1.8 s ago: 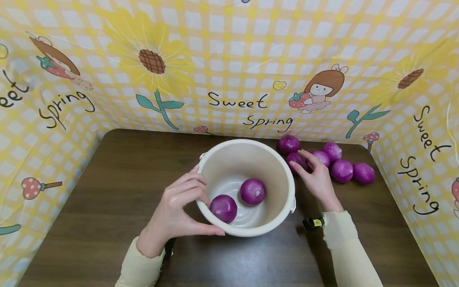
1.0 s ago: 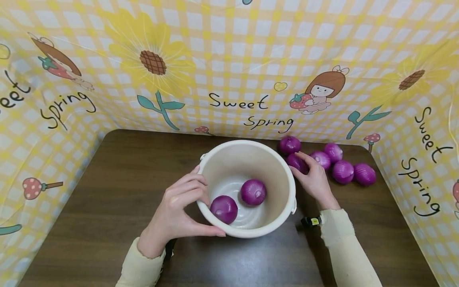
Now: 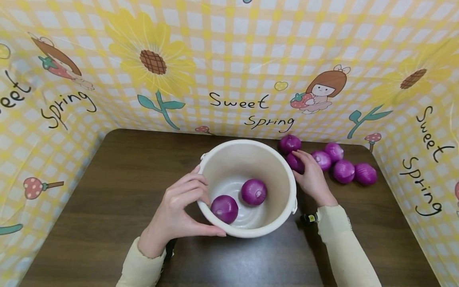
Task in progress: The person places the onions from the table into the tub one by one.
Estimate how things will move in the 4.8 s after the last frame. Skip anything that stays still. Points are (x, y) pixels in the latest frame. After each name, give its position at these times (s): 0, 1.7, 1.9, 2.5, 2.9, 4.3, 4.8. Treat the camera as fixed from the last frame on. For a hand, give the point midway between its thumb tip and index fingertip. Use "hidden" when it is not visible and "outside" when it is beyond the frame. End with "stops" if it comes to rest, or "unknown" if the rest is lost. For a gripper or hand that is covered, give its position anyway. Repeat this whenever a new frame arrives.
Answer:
purple onion: (296, 162) (301, 162) (301, 161) (302, 158) (303, 156) stops
right hand: (283, 161) (289, 158) (290, 158) (292, 155) (293, 153) (298, 153) (295, 155)

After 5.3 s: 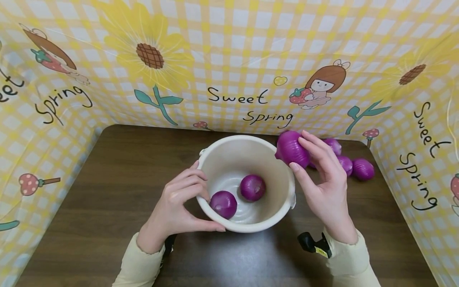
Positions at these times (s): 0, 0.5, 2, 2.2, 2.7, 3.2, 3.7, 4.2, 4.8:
purple onion: (293, 149) (278, 153) (252, 153) (250, 155) (226, 186) stops
right hand: (286, 152) (271, 156) (242, 158) (240, 159) (240, 158) (246, 158) (257, 155) (272, 150) (286, 150)

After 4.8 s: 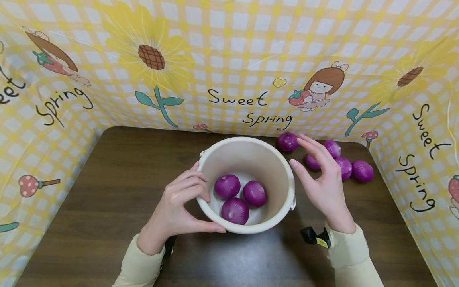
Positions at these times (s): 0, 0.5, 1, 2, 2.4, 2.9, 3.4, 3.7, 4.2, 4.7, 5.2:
right hand: (286, 151) (299, 151) (304, 150) (308, 151) (307, 153) stops

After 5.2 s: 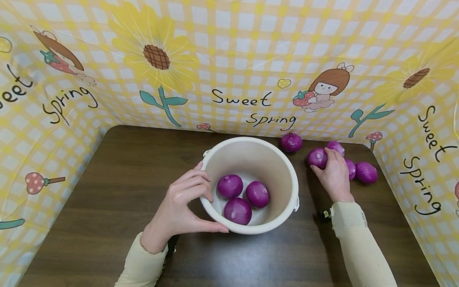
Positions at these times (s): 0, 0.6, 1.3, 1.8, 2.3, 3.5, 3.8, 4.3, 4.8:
purple onion: (318, 159) (317, 158) (315, 156) (315, 155) (312, 153) (310, 148) (310, 146) (309, 144) (307, 143)
right hand: (309, 157) (308, 156) (306, 154) (306, 153) (305, 151) (301, 148) stops

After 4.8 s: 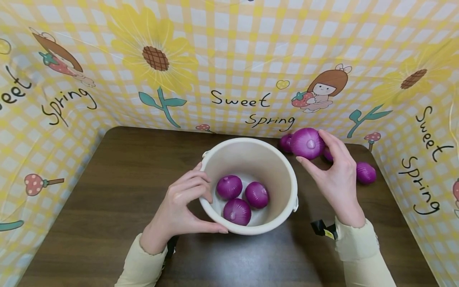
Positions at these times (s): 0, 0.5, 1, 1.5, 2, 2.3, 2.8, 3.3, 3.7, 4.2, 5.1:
purple onion: (306, 143) (305, 144) (303, 144) (301, 147) (298, 149) (297, 151) (293, 152) (285, 155) (279, 156) (271, 161) (264, 164)
right hand: (299, 145) (298, 146) (297, 148) (295, 150) (293, 152) (291, 154) (288, 152) (280, 158) (274, 160) (266, 165) (259, 167)

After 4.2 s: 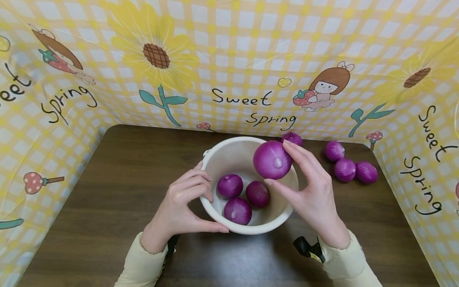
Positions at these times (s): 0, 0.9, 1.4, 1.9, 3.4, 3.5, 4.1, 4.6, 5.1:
purple onion: (273, 160) (266, 163) (248, 174) stops
right hand: (267, 164) (260, 166) (258, 166) (259, 166) (276, 162) (277, 162) (283, 161) (288, 160) (293, 159)

